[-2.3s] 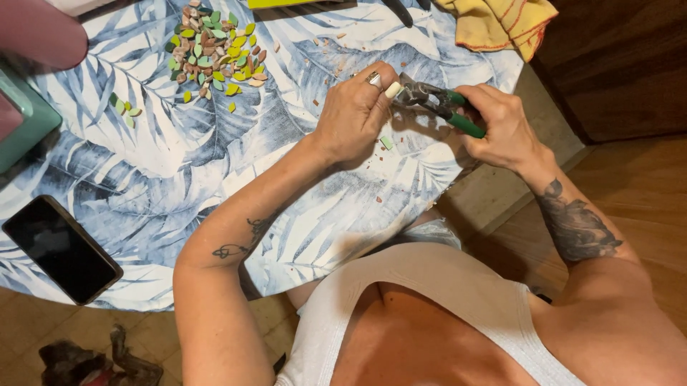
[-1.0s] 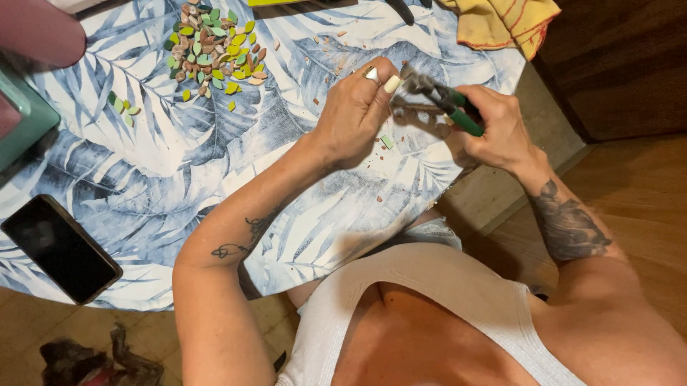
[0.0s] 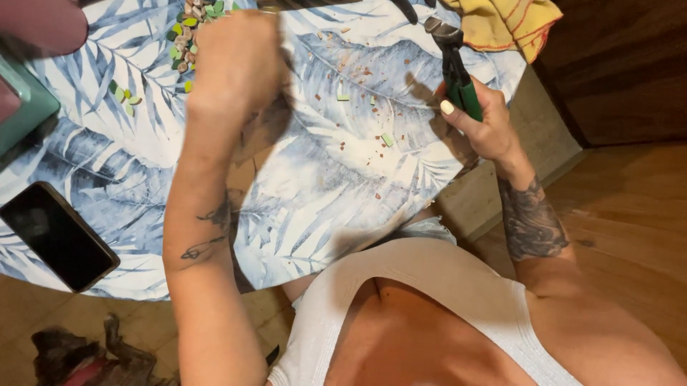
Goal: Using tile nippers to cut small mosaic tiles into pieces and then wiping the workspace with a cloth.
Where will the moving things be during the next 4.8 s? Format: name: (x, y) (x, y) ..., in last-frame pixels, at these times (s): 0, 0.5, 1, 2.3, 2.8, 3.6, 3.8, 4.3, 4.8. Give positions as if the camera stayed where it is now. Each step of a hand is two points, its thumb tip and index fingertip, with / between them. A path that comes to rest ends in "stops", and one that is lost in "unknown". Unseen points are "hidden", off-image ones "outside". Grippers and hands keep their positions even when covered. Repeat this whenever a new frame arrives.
green-handled tile nippers: (454, 66) (456, 64) (459, 64) (456, 89) (451, 91) (450, 94) (451, 94) (456, 87) (453, 87)
small light green tile piece: (388, 139) (388, 139) (396, 137) (408, 90) (406, 91) (408, 90) (409, 89) hidden hidden
left hand: (273, 50)/(263, 35) (273, 49)/(261, 46) (388, 130)/(395, 126) (390, 85)/(398, 69) (390, 86)/(397, 73) (390, 85)/(399, 75) (389, 85)/(400, 72) (397, 80)/(404, 79) (395, 79)/(397, 86)
right hand: (442, 110)/(440, 95) (444, 107)/(441, 92) (447, 106)/(443, 90) (474, 113)/(469, 87) (490, 115)/(474, 79) (486, 113)/(472, 88) (487, 112)/(473, 89) (480, 107)/(474, 92) (477, 109)/(468, 92)

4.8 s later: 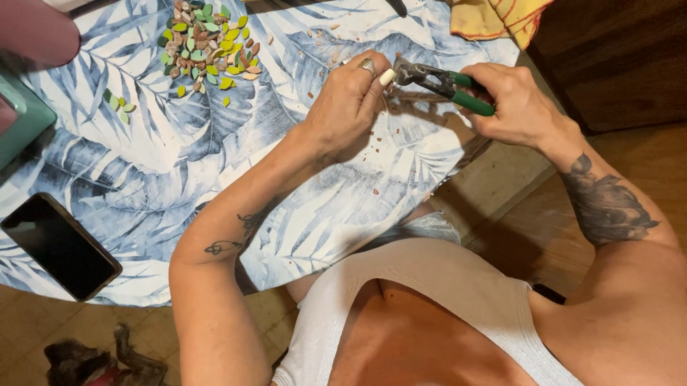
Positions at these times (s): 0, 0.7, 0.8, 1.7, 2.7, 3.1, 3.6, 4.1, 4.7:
green-handled tile nippers: (444, 84) (445, 72) (444, 75) (433, 97) (433, 95) (434, 97) (434, 97) (434, 103) (459, 69)
left hand: (383, 78)/(386, 85) (383, 65)/(380, 84) (383, 60)/(380, 81) (369, 87)/(371, 87) (384, 73)/(384, 94) (386, 68)/(381, 94) (380, 81)/(379, 96) (380, 88)/(375, 101) (391, 68)/(383, 98)
right hand: (470, 104)/(460, 88) (470, 99)/(461, 81) (469, 98)/(458, 83) (455, 115)/(442, 90) (463, 116)/(449, 96) (464, 118)/(450, 103) (457, 117)/(443, 94) (458, 121)/(443, 98) (438, 107)/(441, 89)

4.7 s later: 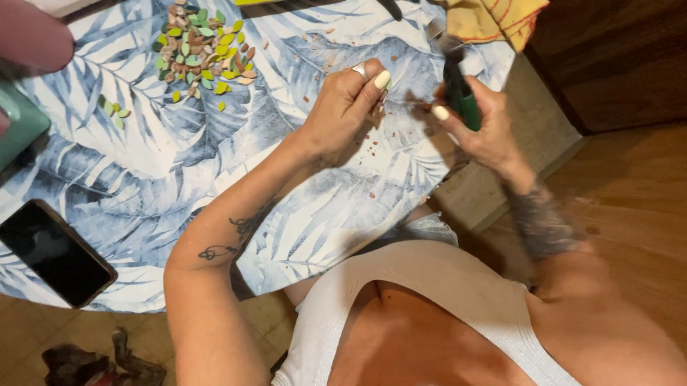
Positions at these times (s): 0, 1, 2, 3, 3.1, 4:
green-handled tile nippers: (455, 77) (447, 71) (446, 71) (438, 97) (436, 98) (433, 103)
small light green tile piece: (388, 87) (407, 104) (405, 105) hidden hidden (388, 83)
left hand: (389, 77)/(381, 106) (408, 98)/(411, 121) (402, 103)/(406, 119) (386, 83)/(386, 100) (386, 80)/(385, 98) (377, 75)/(379, 96)
right hand: (435, 114)/(437, 96) (410, 112)/(414, 76) (408, 114)/(414, 75) (453, 123)/(448, 89) (454, 126)/(449, 90) (458, 126)/(442, 101)

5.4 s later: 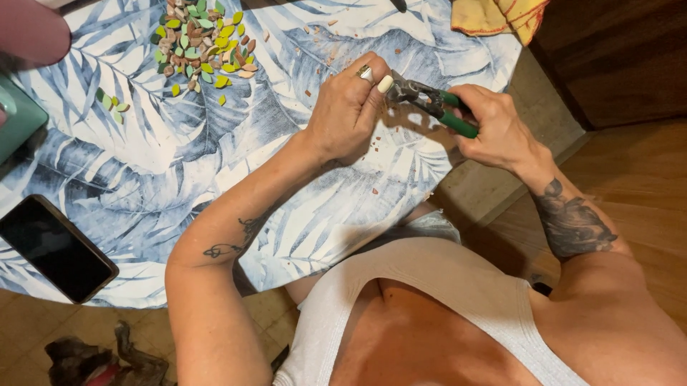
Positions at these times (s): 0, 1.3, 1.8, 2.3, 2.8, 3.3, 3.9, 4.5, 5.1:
left hand: (384, 80)/(384, 94) (382, 77)/(377, 97) (382, 78)/(374, 101) (382, 79)/(375, 97) (382, 81)/(378, 97) (386, 77)/(382, 97) (376, 95)/(378, 96) (383, 99)/(372, 107) (388, 82)/(383, 96)

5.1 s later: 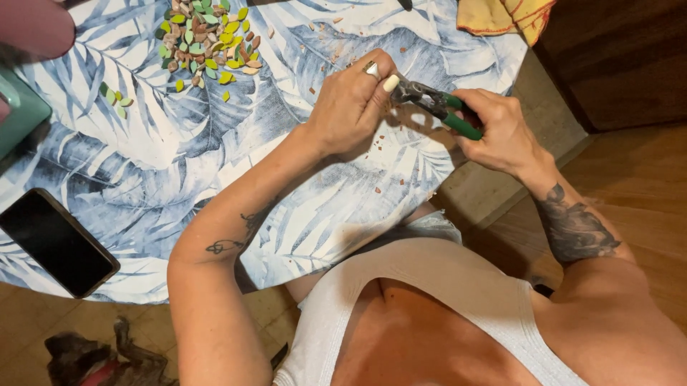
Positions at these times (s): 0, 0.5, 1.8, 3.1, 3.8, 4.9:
left hand: (393, 78)/(388, 92) (391, 81)/(388, 92) (391, 82)/(388, 98) (393, 82)/(388, 99) (390, 84)/(383, 108) (392, 86)/(388, 86)

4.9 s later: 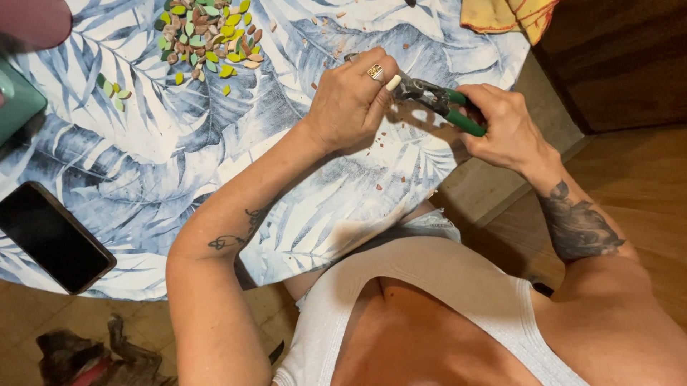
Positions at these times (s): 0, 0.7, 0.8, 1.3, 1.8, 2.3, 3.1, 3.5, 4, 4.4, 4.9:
left hand: (394, 82)/(391, 82) (393, 82)/(385, 102) (393, 80)/(391, 91) (391, 82)/(386, 97) (394, 79)/(394, 91) (389, 84)/(386, 94) (392, 78)/(392, 86) stops
right hand: (463, 123)/(452, 97) (464, 124)/(453, 94) (465, 124)/(452, 97) (465, 125)/(451, 96) (463, 124)/(455, 113) (466, 128)/(453, 94) stops

